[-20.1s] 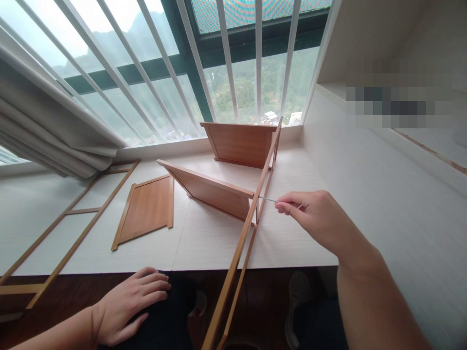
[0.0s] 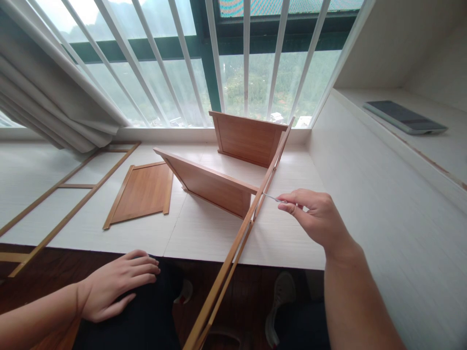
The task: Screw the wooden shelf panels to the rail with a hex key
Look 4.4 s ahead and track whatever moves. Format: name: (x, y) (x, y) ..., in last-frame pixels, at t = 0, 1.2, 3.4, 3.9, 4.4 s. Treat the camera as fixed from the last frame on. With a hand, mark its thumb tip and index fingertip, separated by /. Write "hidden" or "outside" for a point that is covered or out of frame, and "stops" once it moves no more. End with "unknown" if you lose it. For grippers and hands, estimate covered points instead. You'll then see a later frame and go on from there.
metal hex key: (277, 198) (277, 199) (283, 195) (280, 213) (278, 224)
right hand: (280, 204)/(275, 204) (282, 196)/(294, 219) (287, 194)/(294, 215) (282, 213)/(287, 225) (283, 224)/(287, 230)

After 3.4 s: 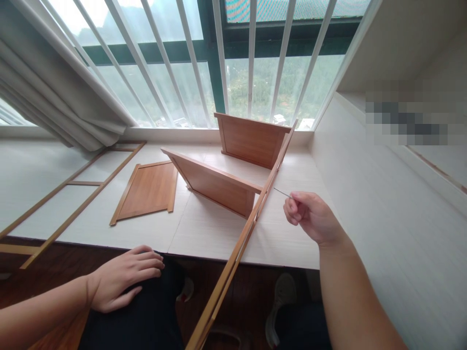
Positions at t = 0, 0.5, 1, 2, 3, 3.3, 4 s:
metal hex key: (286, 194) (282, 213) (280, 224) hidden hidden hidden hidden
wooden rail frame with two attached shelf panels: (260, 193) (260, 193) (260, 193) (260, 193) (260, 193) (262, 194) (249, 207)
right hand: (290, 194)/(296, 214) (284, 213)/(289, 225) (285, 224)/(289, 231) (272, 231)/(276, 229) (271, 239)/(274, 237) (270, 238)/(273, 237) (286, 236)/(287, 238)

